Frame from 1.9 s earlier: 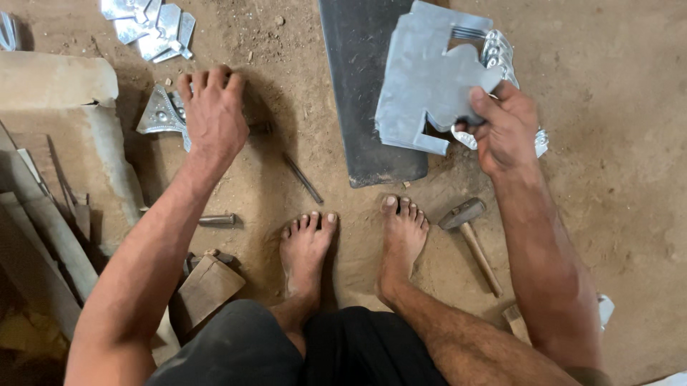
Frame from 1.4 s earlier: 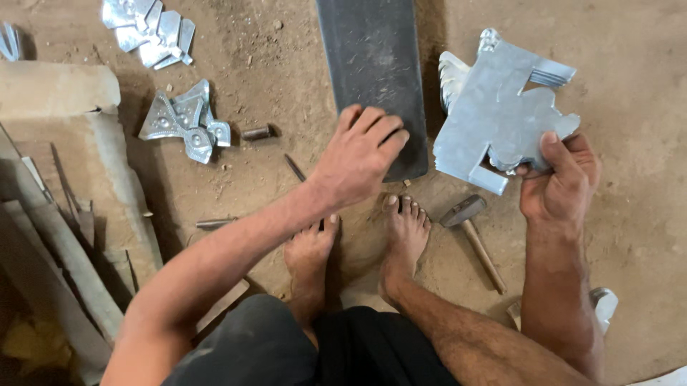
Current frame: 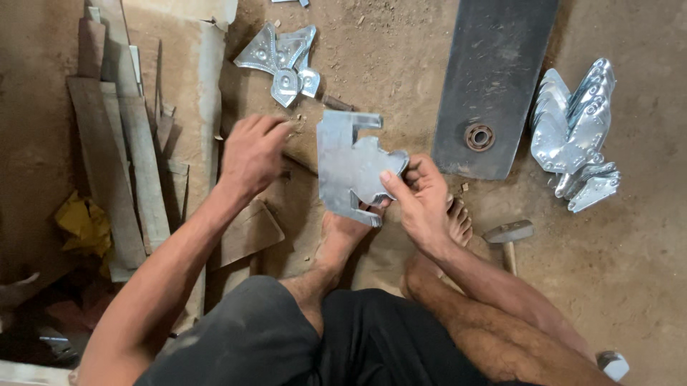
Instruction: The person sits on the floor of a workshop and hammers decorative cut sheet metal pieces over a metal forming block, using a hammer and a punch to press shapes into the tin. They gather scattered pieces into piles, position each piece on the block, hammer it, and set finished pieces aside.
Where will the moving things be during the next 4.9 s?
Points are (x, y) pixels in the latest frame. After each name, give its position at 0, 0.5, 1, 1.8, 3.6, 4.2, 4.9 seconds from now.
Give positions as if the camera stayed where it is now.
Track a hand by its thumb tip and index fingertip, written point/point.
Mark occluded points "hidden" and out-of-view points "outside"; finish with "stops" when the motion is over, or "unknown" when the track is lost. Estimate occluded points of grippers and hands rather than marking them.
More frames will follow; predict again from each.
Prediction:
stack of flat cut metal sheets: (354, 168) (357, 164) (361, 113) (360, 138) (380, 171) (382, 163) (420, 180)
thin brown board: (247, 233) (247, 233) (247, 233) (247, 233) (515, 83) (505, 124) (505, 124)
left hand: (282, 140)/(293, 126) (308, 126)/(322, 112) (292, 136)/(301, 120) (285, 141)/(280, 119) (505, 89)/(516, 49) (352, 162)/(341, 148) (333, 176)/(330, 164)
right hand: (386, 175)/(393, 168) (394, 173)/(397, 169) (395, 125)/(395, 121) (388, 152)/(393, 145) (494, 254)/(512, 245) (384, 205)/(414, 168) (408, 222)/(424, 185)

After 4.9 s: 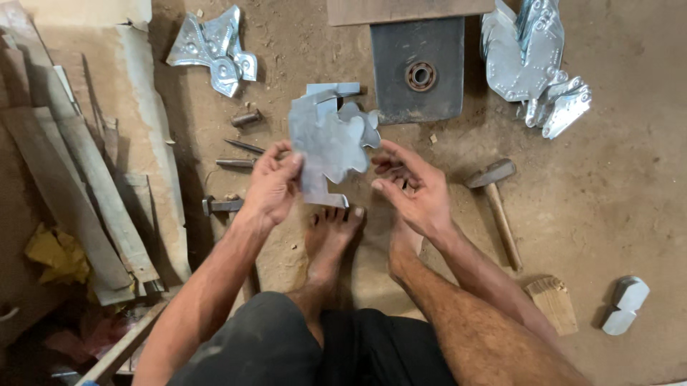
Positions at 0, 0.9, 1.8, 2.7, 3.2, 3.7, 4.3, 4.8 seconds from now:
lobed metal sheet with two tabs: (325, 148) (400, 67) (421, 22) (399, 8) stops
wooden-handled hammer: (495, 195) (495, 195) (495, 195) (495, 194) (496, 193) (489, 168) (579, 68) (629, 54)
short thick metal punch: (246, 118) (246, 118) (246, 118) (246, 118) (251, 122) (432, 58) stops
left hand: (300, 157)/(295, 146) (355, 97)/(331, 63) (392, 114)/(350, 46) (343, 130)/(316, 76) (248, 131)/(249, 113) (423, 67)/(439, 48) (421, 62)/(438, 47) (422, 56)/(439, 41)
right hand: (377, 183)/(385, 141) (429, 114)/(439, 90) (445, 78)/(461, 51) (468, 106)/(495, 79) (490, 213)/(507, 208) (486, 202)/(488, 206) (565, 169)/(563, 138) (573, 182)/(573, 172)

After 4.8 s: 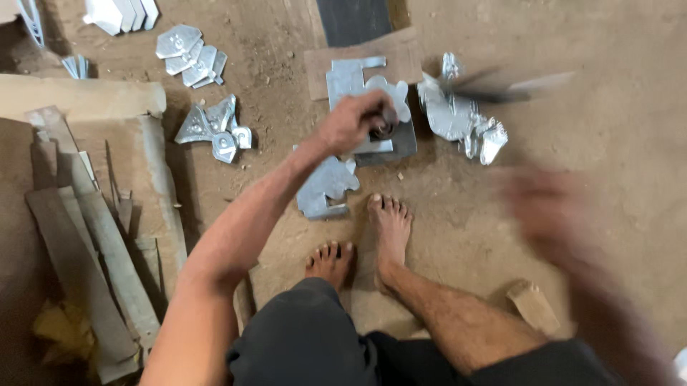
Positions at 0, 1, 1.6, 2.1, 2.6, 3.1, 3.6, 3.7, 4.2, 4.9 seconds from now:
lobed metal sheet with two tabs: (360, 88) (360, 88) (360, 88) (360, 88) (360, 88) (379, 100) (373, 90) (370, 90) (372, 88) (358, 84)
wooden-handled hammer: (505, 102) hidden (453, 143) (418, 144) (443, 185) (436, 182) stops
short thick metal punch: (385, 119) (388, 123) (386, 117) (374, 83) (341, 86) (320, 157) (292, 119) (288, 124) (346, 102) (390, 119)
left hand: (377, 119)/(388, 107) (375, 125)/(389, 115) (377, 119)/(389, 111) (370, 92)/(375, 75) (356, 100)/(350, 87) (340, 153)/(334, 158) (311, 111)/(309, 113) (305, 114)/(302, 115) (339, 121)/(343, 91) (379, 129)/(395, 114)
right hand: (505, 192)/(504, 186) (431, 183)/(441, 199) (452, 196)/(456, 217) (418, 184)/(424, 195) (439, 212)/(447, 214) (405, 99)/(406, 100) (399, 120)/(402, 126) (400, 119)/(402, 125) (399, 121)/(400, 124) (414, 139)/(414, 137)

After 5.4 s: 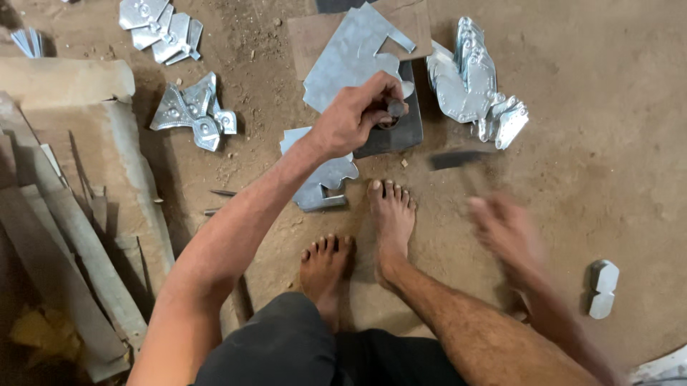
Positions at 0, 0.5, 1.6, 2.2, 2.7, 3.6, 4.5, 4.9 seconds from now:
lobed metal sheet with two tabs: (352, 59) (352, 59) (352, 59) (352, 59) (361, 67) (405, 65) (405, 57) (405, 57)
wooden-handled hammer: (468, 172) hidden (461, 139) (409, 130) (449, 184) (449, 184) (449, 184) (480, 168)
short thick metal punch: (394, 109) (395, 102) (381, 66) (380, 68) (311, 132) (320, 58) (392, 108) (397, 111)
left hand: (380, 110)/(397, 92) (384, 110)/(386, 63) (371, 75)/(360, 26) (373, 75)/(360, 31) (333, 113)/(330, 117) (330, 61)/(320, 36) (383, 116)/(402, 94) (379, 112)/(393, 73)
right hand: (477, 207)/(479, 196) (392, 199)/(388, 180) (451, 172)/(447, 181) (421, 162)/(428, 177) (459, 117)/(465, 103) (428, 105)/(425, 116) (430, 164)/(440, 156) (439, 208)/(443, 199)

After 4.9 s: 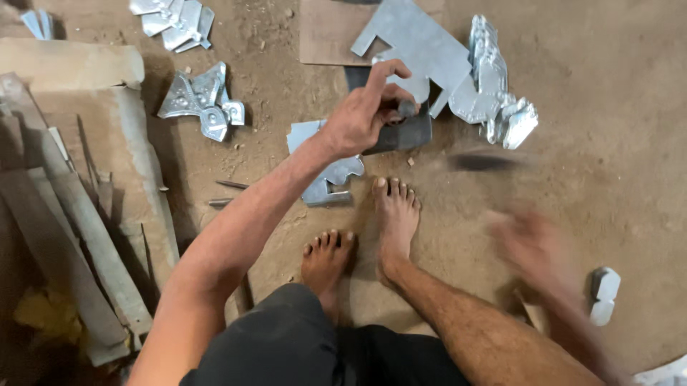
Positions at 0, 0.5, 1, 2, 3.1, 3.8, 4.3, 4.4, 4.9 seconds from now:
lobed metal sheet with two tabs: (413, 48) (413, 48) (413, 48) (413, 48) (413, 48) (412, 83) (419, 85) (419, 85) (414, 77)
wooden-handled hammer: (488, 169) hidden hidden (489, 151) (430, 148) (423, 180) (423, 180) (423, 180) (435, 181)
short thick metal punch: (406, 108) (401, 101) (400, 102) (402, 68) (401, 67) (376, 77) (399, 97) (400, 99) (403, 108)
left hand: (387, 109)/(404, 70) (389, 106)/(395, 62) (390, 110)/(401, 56) (393, 79)/(385, 29) (395, 72)/(389, 35) (371, 85)/(380, 56) (391, 107)/(406, 91) (391, 110)/(407, 91) (392, 115)/(411, 91)
right hand: (442, 207)/(447, 199) (396, 192)/(399, 185) (378, 193)/(387, 198) (476, 207)/(478, 204) (430, 182)/(440, 183) (420, 127)/(418, 142) (414, 133)/(412, 144) (413, 131)/(411, 143) (426, 194)/(448, 185)

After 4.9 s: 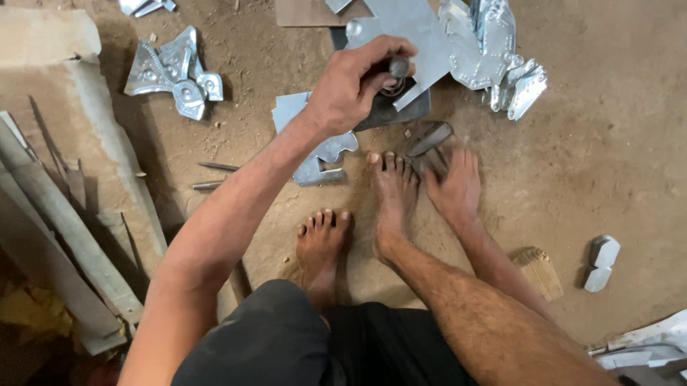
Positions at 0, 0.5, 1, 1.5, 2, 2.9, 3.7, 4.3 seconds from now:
lobed metal sheet with two tabs: (413, 32) (413, 32) (413, 32) (413, 32) (413, 32) (413, 32) (626, 65) (591, 110)
wooden-handled hammer: (435, 150) (656, 224) (610, 190) (561, 152) (509, 112) (448, 157) (435, 169) (435, 169)
short thick metal punch: (398, 70) (401, 77) (398, 76) (400, 76) (390, 25) (354, 37) (247, 181) (247, 181)
left hand: (387, 78)/(407, 49) (384, 76)/(396, 31) (383, 76)/(392, 29) (382, 75)/(399, 26) (384, 37)/outside (380, 53)/(371, 16) (336, 164)/(327, 129) (342, 158)/(341, 118)
right hand: (425, 164)/(448, 154) (381, 166)/(381, 155) (384, 179)/(379, 159) (392, 168)/(396, 162) (499, 130)/(482, 124) (449, 173)/(462, 163) (577, 107)/(584, 100) (370, 170)/(379, 174)

